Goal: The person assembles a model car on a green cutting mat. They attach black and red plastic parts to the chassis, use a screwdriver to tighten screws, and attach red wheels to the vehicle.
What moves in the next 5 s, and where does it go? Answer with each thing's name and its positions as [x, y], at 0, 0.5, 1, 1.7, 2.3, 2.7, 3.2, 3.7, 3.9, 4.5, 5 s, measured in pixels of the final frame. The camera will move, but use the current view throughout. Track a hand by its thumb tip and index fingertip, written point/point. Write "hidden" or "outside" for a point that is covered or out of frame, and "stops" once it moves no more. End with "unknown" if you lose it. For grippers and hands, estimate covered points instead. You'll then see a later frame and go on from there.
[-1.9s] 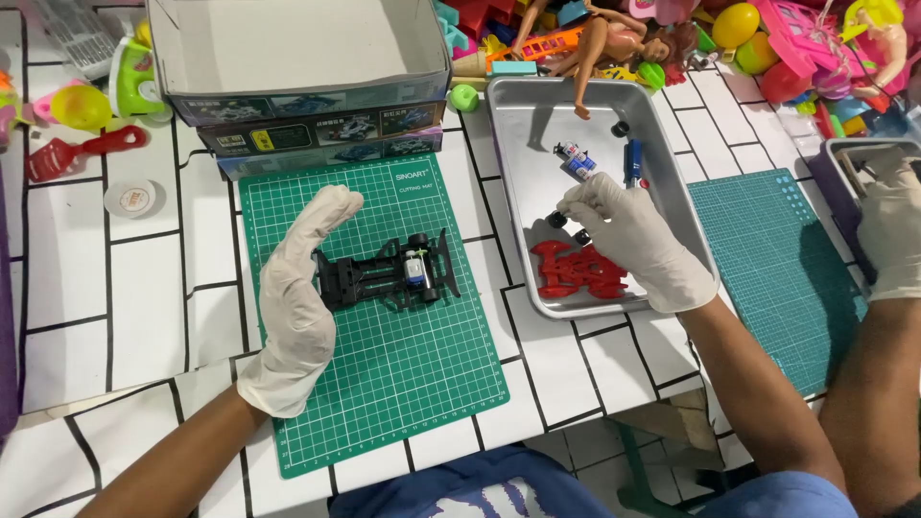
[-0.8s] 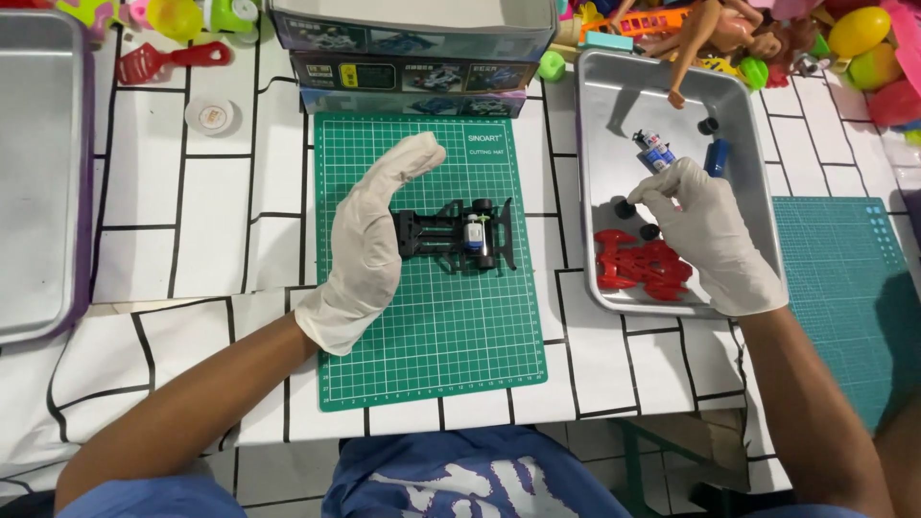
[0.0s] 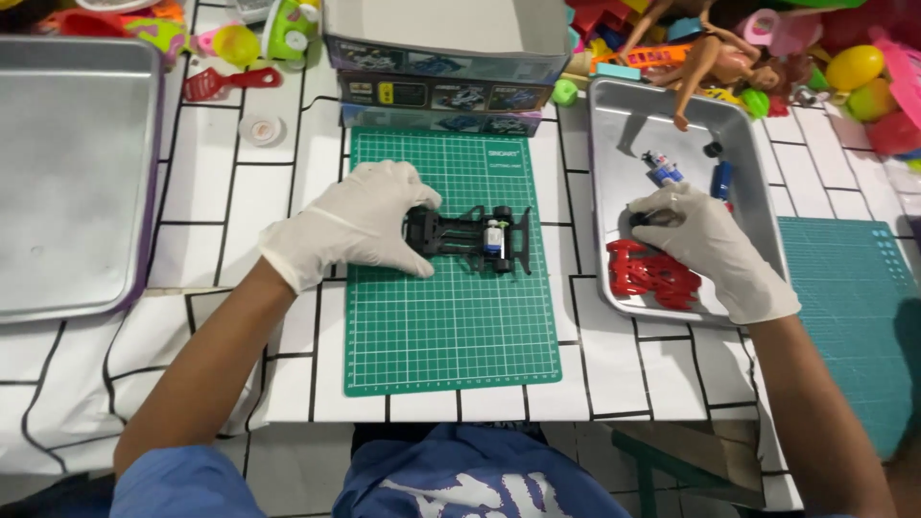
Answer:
black model car chassis: [466, 237] [480, 220] [503, 271] [492, 317] [496, 308] [494, 308] [492, 307] [491, 299] [489, 300] [487, 303] [487, 289]
black wheel with metal axle: [638, 219] [658, 186] [567, 190] [528, 233] [539, 230] [543, 226] [545, 236] [539, 228] [535, 232] [503, 245] [511, 234]
left hand: [430, 276]/[439, 204] [461, 247]/[458, 185] [467, 263]/[488, 238] [469, 286]/[492, 278] [467, 289]/[499, 257] [470, 295]/[500, 252] [468, 291]/[489, 249] [469, 278]/[500, 249] [460, 277]/[493, 251] [451, 284]/[481, 254] [465, 260]/[483, 213]
right hand: [635, 231]/[627, 215] [651, 201]/[649, 167] [563, 196]/[565, 166] [520, 235]/[528, 222] [533, 231]/[535, 216] [533, 227]/[541, 215] [530, 236]/[541, 223] [529, 233]/[540, 218] [527, 239]/[540, 223] [491, 256]/[499, 238] [503, 240]/[513, 233]

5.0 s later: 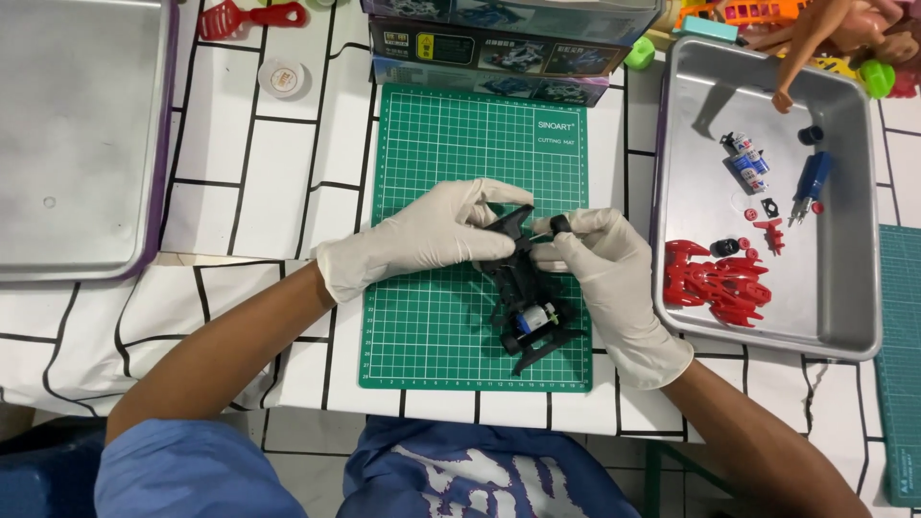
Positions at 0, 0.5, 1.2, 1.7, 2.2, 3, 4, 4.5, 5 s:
black model car chassis: [525, 289] [535, 281] [525, 297] [520, 309] [488, 249] [482, 239] [472, 229] stops
black wheel with metal axle: [560, 226] [568, 220] [553, 237] [545, 254] [540, 217] hidden hidden hidden hidden
black rubber tire: [810, 135] [810, 135] [810, 135] [810, 135] [810, 135] [810, 135] [805, 135] [784, 145] [725, 242]
left hand: [504, 253]/[529, 197] [526, 273]/[551, 197] [531, 284]/[566, 221] [526, 297]/[566, 236] [513, 231]/[546, 166] [505, 289]/[502, 208] [503, 292]/[496, 206] [506, 282]/[499, 208] [507, 285]/[500, 207]
right hand: [549, 232]/[562, 225] [569, 226]/[575, 220] [547, 240]/[554, 238] [543, 252]/[547, 249] [554, 244]/[547, 217] [514, 266]/[544, 225] [814, 138]/[810, 139] [771, 162]/[773, 145] [732, 263]/[728, 241]

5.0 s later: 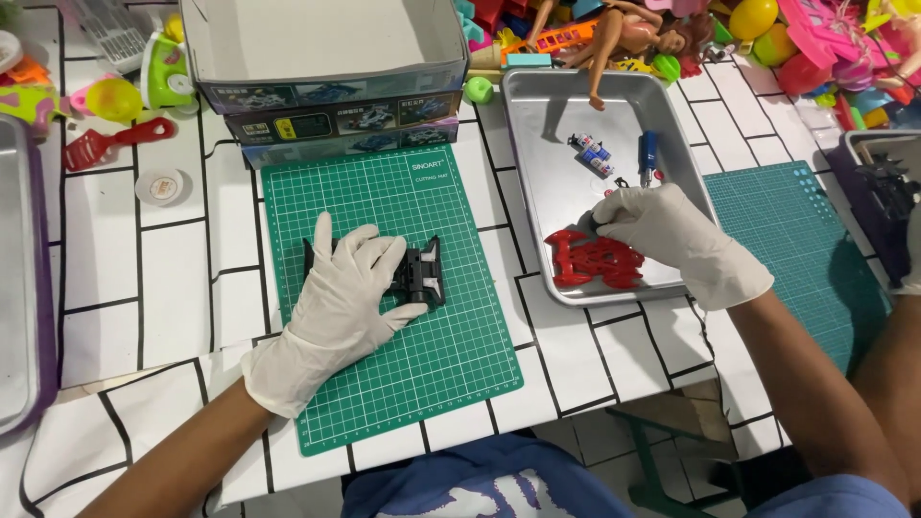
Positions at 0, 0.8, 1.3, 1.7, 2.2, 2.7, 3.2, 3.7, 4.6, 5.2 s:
black rubber tire: [594, 220] [604, 224] [605, 224] [595, 204] [433, 291] [433, 296] [432, 289] [433, 294] [434, 300] [441, 301]
left hand: [426, 311]/[400, 244] [426, 308]/[401, 242] [427, 307]/[401, 239] [441, 313]/[419, 231] [439, 305]/[429, 264] [438, 303]/[432, 273] [432, 299]/[423, 268] [430, 296]/[422, 275] [438, 298]/[421, 255] [436, 305]/[437, 270]
right hand: [607, 236]/[598, 219] [610, 239]/[599, 213] [607, 240]/[599, 218] [589, 220]/[585, 177] [439, 296]/[441, 272] [437, 298]/[438, 273] [434, 294]/[435, 263] [431, 293]/[437, 262] [441, 299]/[435, 275] [447, 292]/[438, 272]

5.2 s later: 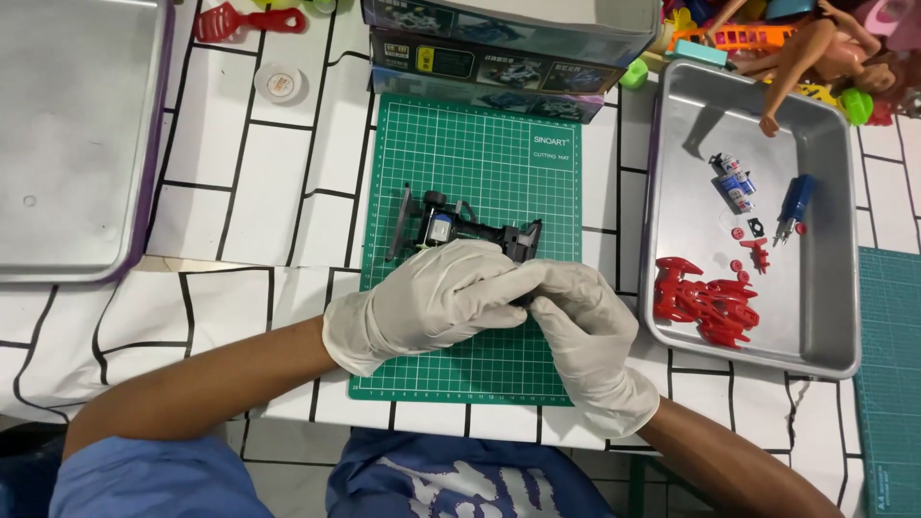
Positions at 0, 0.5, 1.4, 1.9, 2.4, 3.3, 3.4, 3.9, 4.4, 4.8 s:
black model car chassis: [465, 235] [465, 235] [465, 235] [465, 235] [465, 235] [465, 235] [465, 235] [465, 235] [465, 235] [476, 262]
black rubber tire: [527, 298] [529, 299] [526, 290] [541, 266] [556, 245] [520, 297] [520, 299] [511, 274] [559, 241] [576, 228]
left hand: [525, 303]/[541, 269] [527, 308]/[536, 269] [521, 295]/[521, 272] [520, 285]/[523, 272] [524, 300]/[514, 225] [513, 301]/[516, 279] [514, 304]/[517, 281] [514, 293]/[509, 282] [516, 310]/[507, 198] [496, 308]/[512, 233]
right hand: [541, 293]/[539, 269] [525, 303]/[527, 265] [523, 302]/[537, 264] [505, 308]/[515, 272] [562, 245]/[555, 229] [510, 302]/[525, 274] [513, 305]/[526, 281] [515, 292]/[528, 264] [553, 254]/[567, 229] [570, 240]/[584, 222]

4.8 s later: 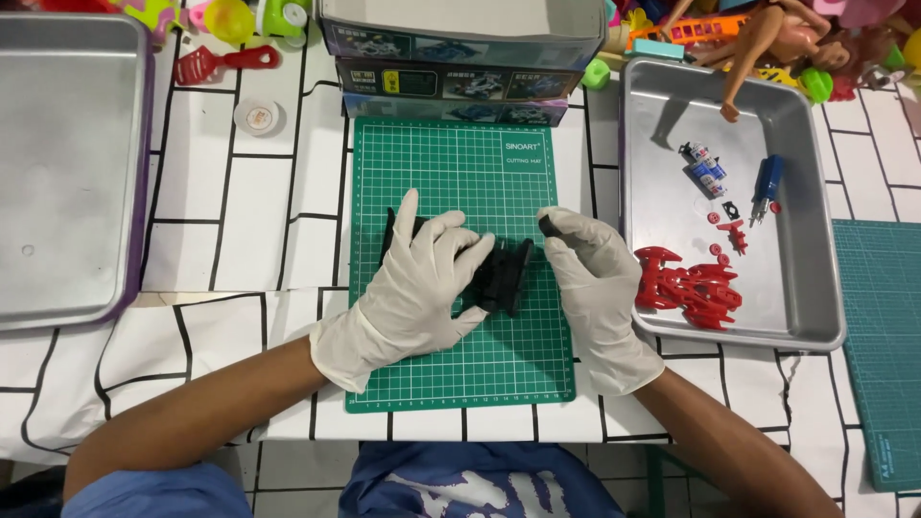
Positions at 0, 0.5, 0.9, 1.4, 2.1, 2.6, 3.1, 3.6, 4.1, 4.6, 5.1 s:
black model car chassis: [458, 268] [462, 296] [458, 294] [456, 297] [457, 290] [460, 278] [477, 263] [477, 274] [468, 267] [466, 271] [455, 239]
black rubber tire: [548, 226] [518, 257] [515, 269] [513, 270] [506, 269] [503, 247] [524, 238] [529, 251] [517, 248] [513, 253] [473, 190]
left hand: [482, 311]/[489, 236] [478, 341]/[503, 271] [477, 339]/[495, 282] [477, 335]/[491, 283] [483, 328]/[491, 272] [457, 337]/[475, 198] [458, 305]/[469, 200] [460, 330]/[466, 196] [445, 304]/[451, 213] [429, 308]/[449, 224] [424, 323]/[400, 224]
right hand: [545, 238]/[555, 219] [518, 269]/[521, 251] [515, 273]/[514, 259] [512, 278]/[511, 262] [502, 286]/[504, 255] [486, 323]/[504, 214] [490, 323]/[534, 197] [493, 317]/[521, 222] [483, 322]/[516, 212] [477, 321]/[502, 232] [512, 311]/[592, 192]

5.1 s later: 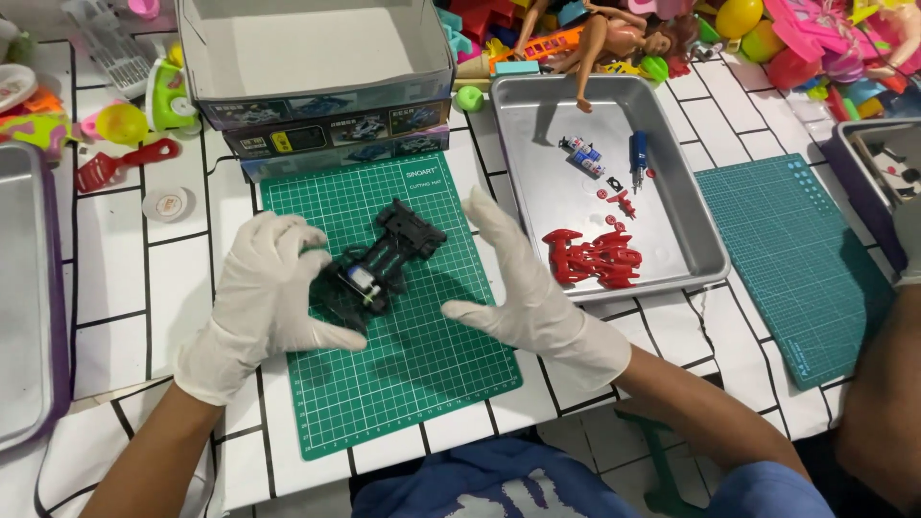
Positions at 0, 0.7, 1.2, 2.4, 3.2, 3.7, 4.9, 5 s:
black model car chassis: [381, 265] [408, 307] [411, 307] [419, 312] [412, 316] [416, 312] [404, 301] [402, 302]
black rubber tire: [386, 217] [370, 276] hidden hidden hidden hidden hidden hidden
blue and white battery: [587, 165] [587, 165] hidden [571, 141] hidden hidden [536, 159] [536, 159]
small black plastic clip: [566, 144] [566, 144] [566, 144] [566, 144] [541, 160] [534, 184] hidden hidden
left hand: [371, 348]/[328, 265] [383, 335]/[339, 315] [376, 308]/[383, 251] [389, 308]/[358, 283] [383, 338]/[391, 259] [394, 351]/[375, 256] [393, 336]/[364, 274] [391, 330]/[361, 276]
right hand: [436, 311]/[470, 190] [574, 158]/[589, 138] [575, 167]/[583, 144] [569, 144]/[570, 125] [544, 162]/[543, 151] [555, 184]/[525, 171] [408, 320]/[385, 274] [408, 323]/[387, 276]

